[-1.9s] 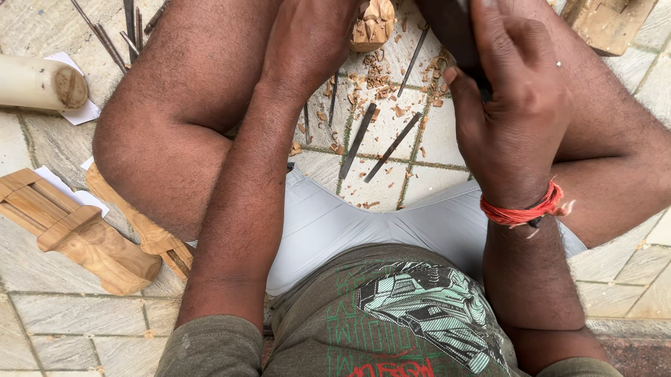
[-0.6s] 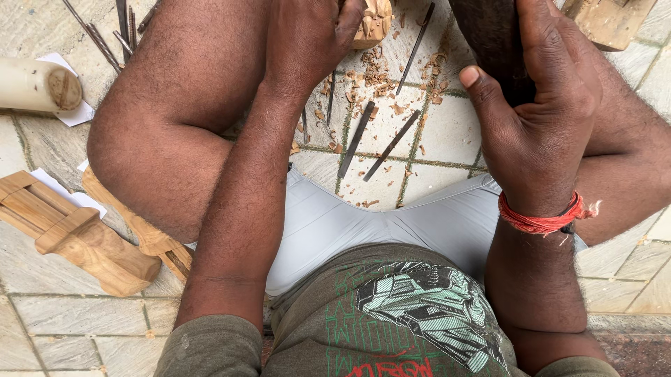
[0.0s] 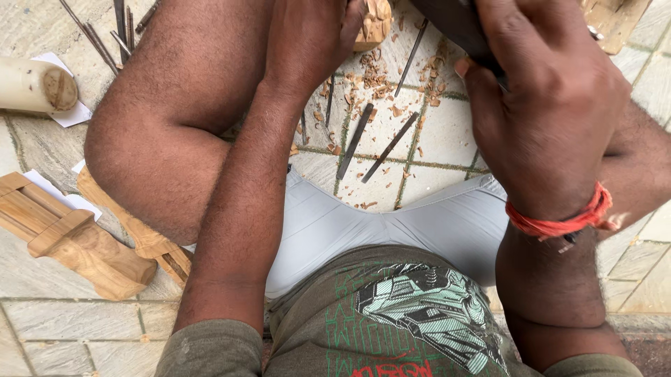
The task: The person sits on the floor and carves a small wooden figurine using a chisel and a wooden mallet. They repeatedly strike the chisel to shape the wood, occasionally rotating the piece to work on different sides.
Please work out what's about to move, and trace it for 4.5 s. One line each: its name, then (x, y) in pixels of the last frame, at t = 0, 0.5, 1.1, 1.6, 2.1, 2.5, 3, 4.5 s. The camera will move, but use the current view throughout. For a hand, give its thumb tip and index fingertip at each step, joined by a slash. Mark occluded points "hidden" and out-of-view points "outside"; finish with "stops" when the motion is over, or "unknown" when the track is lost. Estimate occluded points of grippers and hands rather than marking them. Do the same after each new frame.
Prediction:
dark wooden mallet: (459, 23) (453, 16) (498, 32) (484, 31) (471, 24) (453, 22) (513, 36) (459, 19)
right hand: (481, 78)/(489, 10) (483, 66)/(491, 2) (495, 88)/(523, 13) (487, 81)/(509, 14) (485, 70)/(487, 1) (476, 71)/outside (496, 90)/(539, 4) (474, 77)/(496, 7)

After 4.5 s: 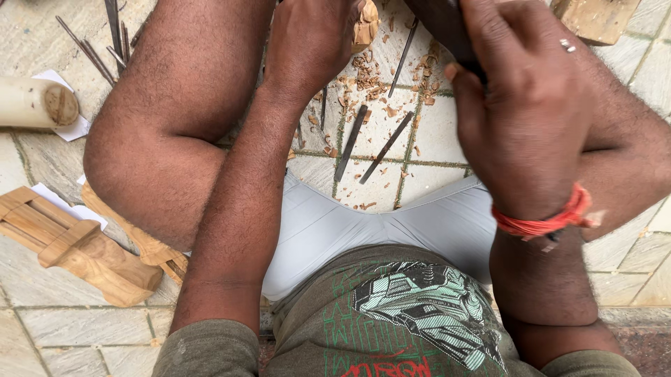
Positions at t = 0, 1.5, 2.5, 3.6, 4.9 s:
dark wooden mallet: (442, 23) (474, 33) (495, 45) (483, 37) (583, 64)
left hand: (355, 9)/outside (353, 8)/outside (347, 5)/outside (348, 7)/outside (306, 13)/(297, 10)
right hand: (463, 79)/(478, 10) (470, 80)/(495, 2) (482, 96)/(533, 25) (479, 93)/(534, 17) (560, 80)/(597, 22)

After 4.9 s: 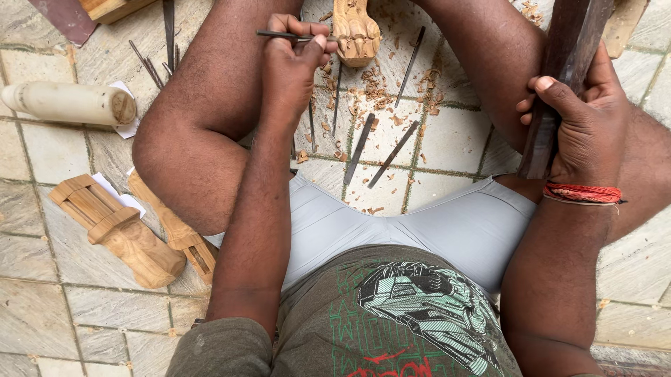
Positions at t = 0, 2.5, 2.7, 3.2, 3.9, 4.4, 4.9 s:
dark wooden mallet: (564, 68) hidden hidden (308, 15) (536, 65) (507, 64) (423, 24)
slim dark metal chisel: (294, 37) (329, 21) (329, 24) (331, 22) (313, 23) (343, 32) (347, 32)
left hand: (316, 32)/(308, 30) (320, 12)/(309, 6) (318, 14)/(310, 13) (331, 30)/(319, 27) (307, 26)/(306, 11) (330, 19)/(334, 17) (333, 19)/(337, 18)

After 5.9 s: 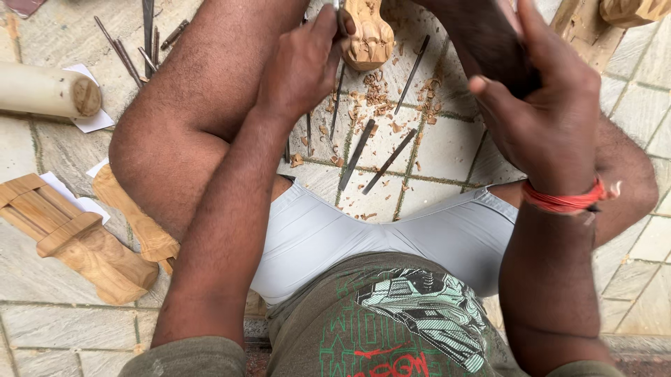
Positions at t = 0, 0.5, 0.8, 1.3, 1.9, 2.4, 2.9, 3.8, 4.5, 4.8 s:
dark wooden mallet: (495, 37) (560, 85) (554, 80) (550, 84) (605, 107) outside outside outside outside outside
carved wooden paw figurine: (367, 34) (367, 34) (367, 34) (367, 34) (367, 34) (367, 34) outside outside outside (365, 55)
slim dark metal chisel: (341, 19) (339, 40) (315, 41) (330, 85) (303, 116) hidden hidden hidden hidden hidden
bunch of flat metal chisels: (365, 145) (365, 145) (365, 145) (365, 145) (365, 145) (428, 165) (509, 168) stops
left hand: (347, 39)/(342, 23) (358, 44)/(354, 46) (348, 39)/(344, 47) (340, 96)/(341, 83) (273, 117)/(270, 115) (386, 138)/(386, 131) (345, 5)/outside outside (392, 14)/outside (345, 88)/(327, 67)
right hand: (478, 87)/(520, 4) (543, 113)/(552, 77) (532, 103)/(540, 72) (528, 102)/(540, 66) (540, 112)/(553, 74) (549, 125)/(563, 87) (586, 219)/(595, 160) (638, 223)/(646, 154) (590, 227)/(611, 176) (584, 222)/(614, 167)

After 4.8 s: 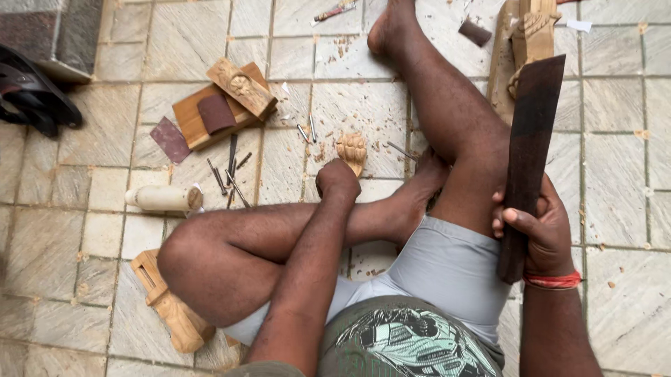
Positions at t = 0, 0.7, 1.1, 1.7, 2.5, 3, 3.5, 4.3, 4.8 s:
dark wooden mallet: (532, 162) (573, 209) (526, 246) (568, 195) stops
carved wooden paw figurine: (350, 159) (348, 157) (336, 152) (324, 148) (330, 161) (342, 165) (334, 158) stops
left hand: (353, 185)/(339, 175) (345, 188)/(329, 171) (341, 183)/(325, 165) (338, 181)/(305, 172) (344, 187)/(316, 180) (352, 189)/(327, 179) (348, 181)/(317, 167) (318, 155)/(306, 150) (322, 162)/(313, 158)
right hand: (509, 215)/(518, 172) (544, 248)/(558, 236) (506, 258)/(518, 259) (443, 225)/(481, 197) (411, 125)/(416, 101) (543, 116)/(538, 104) (402, 116)/(420, 95) (416, 98)/(420, 84) (388, 89)/(391, 87)

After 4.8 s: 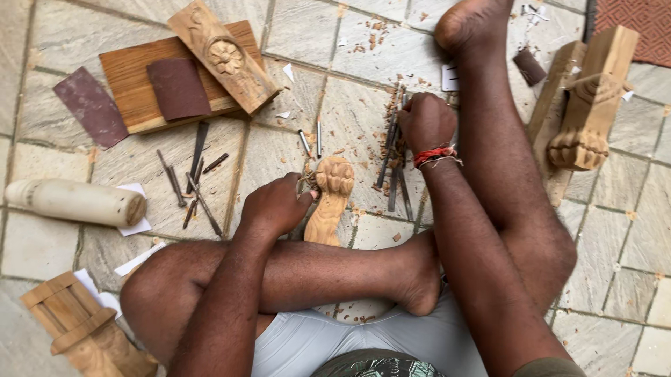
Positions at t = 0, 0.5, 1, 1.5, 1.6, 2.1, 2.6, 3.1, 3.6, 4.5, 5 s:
dark wooden mallet: (551, 292) (551, 292) (551, 292) (551, 292) (538, 290) (588, 277) (411, 157) (436, 151) (406, 146) (441, 159) (405, 158)
thin metal carving chisel: hidden (412, 143) (390, 231) (347, 144) (349, 144) (353, 146) (360, 145) (360, 143) (363, 144) (364, 143) (367, 156)
left hand: (313, 195)/(296, 178) (310, 189)/(295, 174) (391, 242)/(389, 234) (352, 156)/(348, 147) (355, 156)/(352, 148) (356, 156)/(356, 149) (361, 157)/(361, 151) (362, 156)/(361, 151) (362, 155)/(359, 151) (363, 158)/(360, 155) (363, 170)/(363, 169)
right hand: (402, 112)/(407, 110) (414, 124)/(417, 113) (394, 224)/(392, 216) (526, 291)/(551, 286) (510, 306)/(532, 297) (562, 275)/(572, 274) (430, 184)/(440, 161) (435, 168)/(439, 120) (426, 174)/(432, 125) (435, 168)/(450, 121) (431, 200)/(446, 142)

